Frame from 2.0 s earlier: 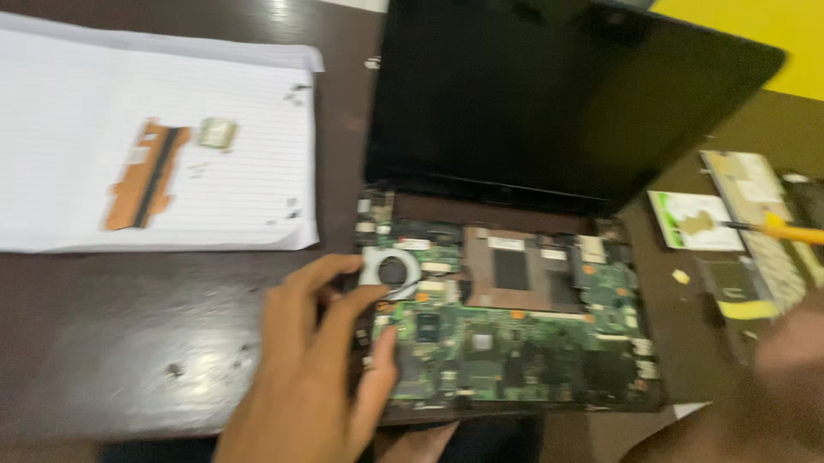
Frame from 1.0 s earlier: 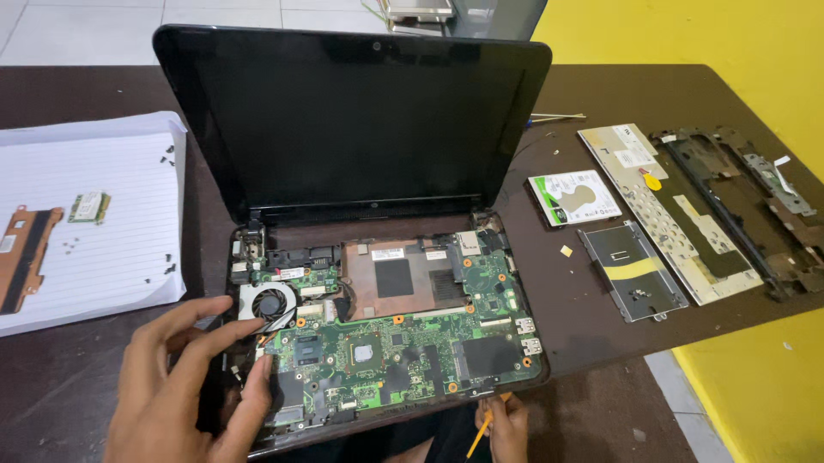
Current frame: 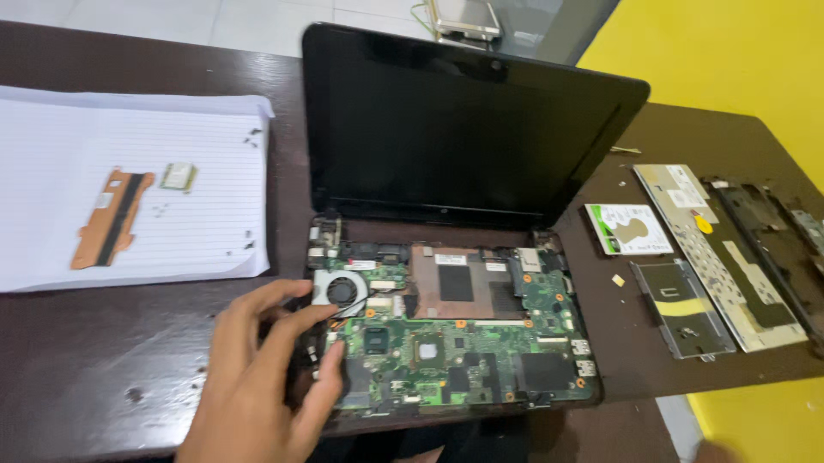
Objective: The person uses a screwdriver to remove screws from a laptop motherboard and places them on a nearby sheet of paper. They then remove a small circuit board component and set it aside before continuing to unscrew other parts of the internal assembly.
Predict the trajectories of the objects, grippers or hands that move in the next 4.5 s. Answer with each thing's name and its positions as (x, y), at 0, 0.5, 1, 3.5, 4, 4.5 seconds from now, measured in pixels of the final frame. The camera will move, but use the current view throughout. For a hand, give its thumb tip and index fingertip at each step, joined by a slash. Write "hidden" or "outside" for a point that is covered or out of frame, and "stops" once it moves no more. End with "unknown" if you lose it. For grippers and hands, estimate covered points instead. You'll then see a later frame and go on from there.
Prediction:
orange screwdriver with red cap: (476, 377) (436, 184) (429, 202) (485, 201) (491, 168) (439, 213)
right hand: (624, 436)/(648, 424) (428, 218)/(443, 147) (403, 239)/(420, 182) (459, 223)/(474, 182) (464, 186)/(477, 151) (410, 240)/(426, 203)

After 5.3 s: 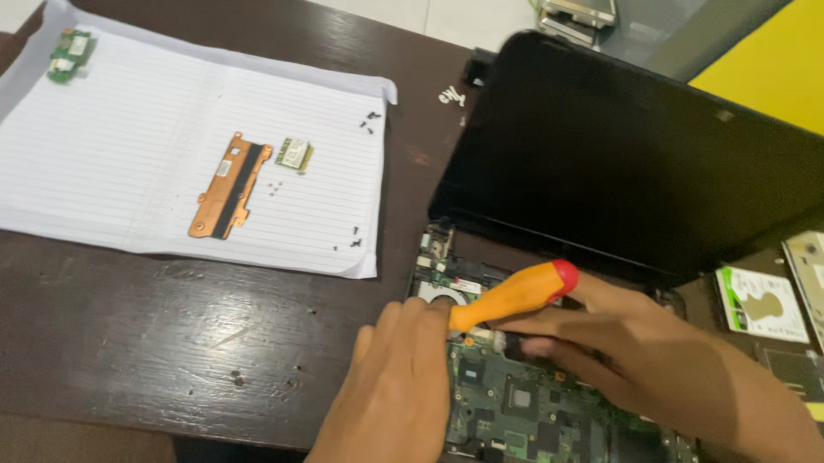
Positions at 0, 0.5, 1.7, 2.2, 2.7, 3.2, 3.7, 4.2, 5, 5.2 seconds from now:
orange screwdriver with red cap: (505, 298) (491, 304) (499, 294) (495, 293) (488, 292) (488, 291) (499, 294) (499, 293) (506, 293) (507, 289)
left hand: (420, 344)/(453, 312) (405, 355)/(448, 320) (419, 344)/(446, 304) (421, 348)/(447, 304) (431, 351)/(445, 315) (434, 340)/(444, 307) (432, 346)/(451, 311) (427, 355)/(448, 309) (432, 346)/(456, 312) (433, 341)/(457, 310)
right hand: (546, 359)/(509, 325) (528, 364)/(500, 343) (538, 385)/(506, 338) (542, 400)/(501, 345) (552, 363)/(511, 343) (565, 366)/(519, 342) (551, 386)/(516, 348) (543, 359)/(520, 341) (552, 368)/(514, 351) (551, 365)/(514, 349)

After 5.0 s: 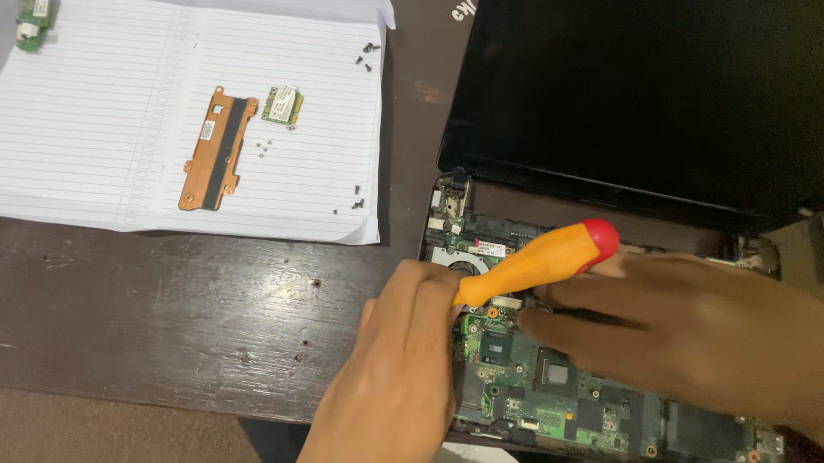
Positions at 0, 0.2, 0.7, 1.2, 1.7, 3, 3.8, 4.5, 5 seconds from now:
left hand: (435, 333)/(464, 292) (435, 328)/(464, 289) (443, 319)/(461, 290) (446, 320)/(461, 288) (444, 320)/(460, 287) (447, 312)/(459, 286) (449, 313)/(462, 287) (449, 307)/(464, 290) (455, 314)/(469, 286)
right hand: (587, 349)/(539, 331) (586, 345)/(541, 326) (570, 337)/(554, 335) (584, 338)/(542, 330) (576, 328)/(535, 324) (560, 348)/(538, 328) (566, 337)/(537, 320) (578, 335)/(535, 313) (580, 339)/(538, 317)

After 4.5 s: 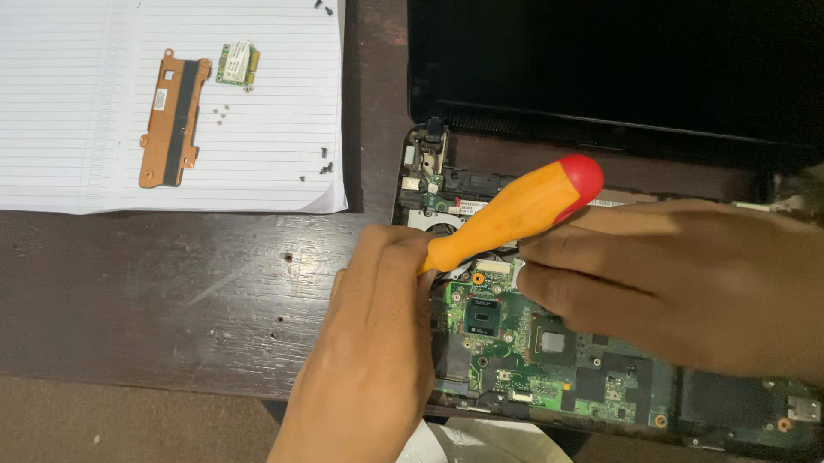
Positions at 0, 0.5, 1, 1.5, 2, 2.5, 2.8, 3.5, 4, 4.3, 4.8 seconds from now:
orange screwdriver with red cap: (505, 219) (516, 221) (509, 215) (521, 216) (518, 215) (519, 207) (518, 213) (522, 217) (516, 220) (512, 224) (523, 223)
left hand: (422, 282)/(441, 262) (431, 289)/(447, 258) (425, 281)/(438, 261) (431, 291)/(450, 258) (425, 289)/(447, 260) (427, 284)/(451, 259) (420, 284)/(447, 272) (432, 293)/(451, 260) (433, 295)/(445, 265) (428, 300)/(445, 268) (423, 316)/(456, 255)
right hand: (576, 305)/(526, 283) (579, 309)/(530, 287) (549, 273)/(524, 269) (561, 307)/(524, 278) (574, 290)/(525, 285) (551, 279)/(524, 269) (574, 294)/(527, 286) (559, 278)/(553, 298) (592, 308)/(546, 283) (579, 330)/(532, 285) (549, 297)/(547, 241)

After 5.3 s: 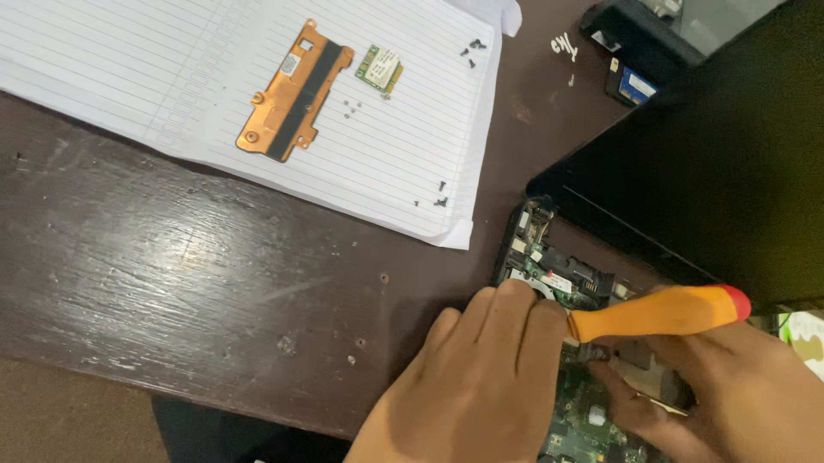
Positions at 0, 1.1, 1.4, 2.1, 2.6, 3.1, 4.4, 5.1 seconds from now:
orange screwdriver with red cap: (646, 315) (628, 315) (612, 313) (612, 315) (618, 316) (626, 319) (619, 313) (618, 313)
black laptop cable with connector: (595, 351) hidden hidden hidden hidden (616, 347) (586, 337) hidden
left hand: (534, 324)/(546, 337) (519, 356)/(551, 328) (509, 360)/(551, 318) (541, 346)/(550, 316) (548, 346)/(559, 319) (537, 349)/(557, 320) (533, 354)/(558, 319) (518, 366)/(558, 321)
right hand: (607, 383)/(610, 330) (634, 393)/(610, 363) (636, 408)/(605, 375) (616, 391)/(608, 363) (613, 383)/(611, 357) (649, 369)/(625, 342) (609, 360)/(601, 327) (633, 336)/(628, 290)

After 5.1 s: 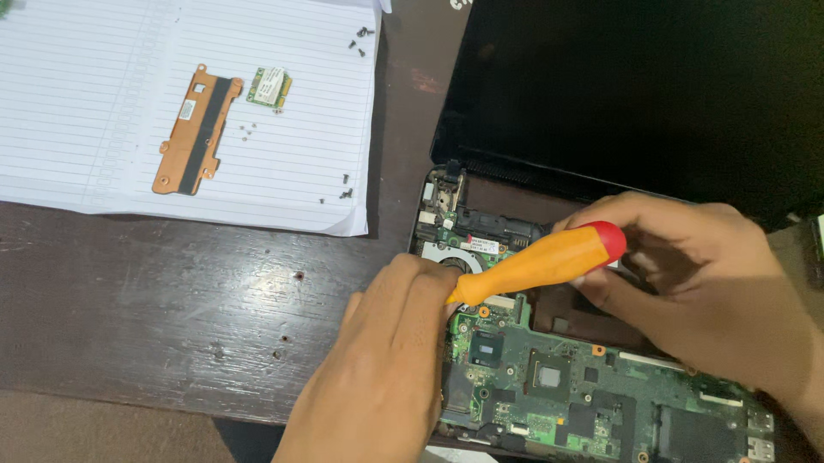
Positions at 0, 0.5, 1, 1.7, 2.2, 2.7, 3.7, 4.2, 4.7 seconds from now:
orange screwdriver with red cap: (530, 268) (531, 266) (528, 269) (530, 269) (532, 267) (535, 267) (591, 335) (604, 340) (590, 315)
black laptop cable with connector: hidden hidden hidden hidden (554, 295) (554, 302) (538, 301) (544, 305) (540, 291)
left hand: (428, 340)/(469, 287) (425, 357)/(470, 287) (436, 350)/(476, 288) (441, 334)/(471, 282) (442, 326)/(465, 281) (448, 317)/(464, 280) (508, 327)/(536, 288) (514, 326)/(543, 298) (513, 317)/(536, 291)
right hand: (574, 287)/(555, 240) (583, 264)/(558, 229) (583, 274)/(550, 224) (592, 278)/(566, 253) (589, 299)/(560, 266) (577, 310)/(550, 282) (565, 351)/(548, 311) (563, 332)/(541, 302) (553, 339)/(532, 288)

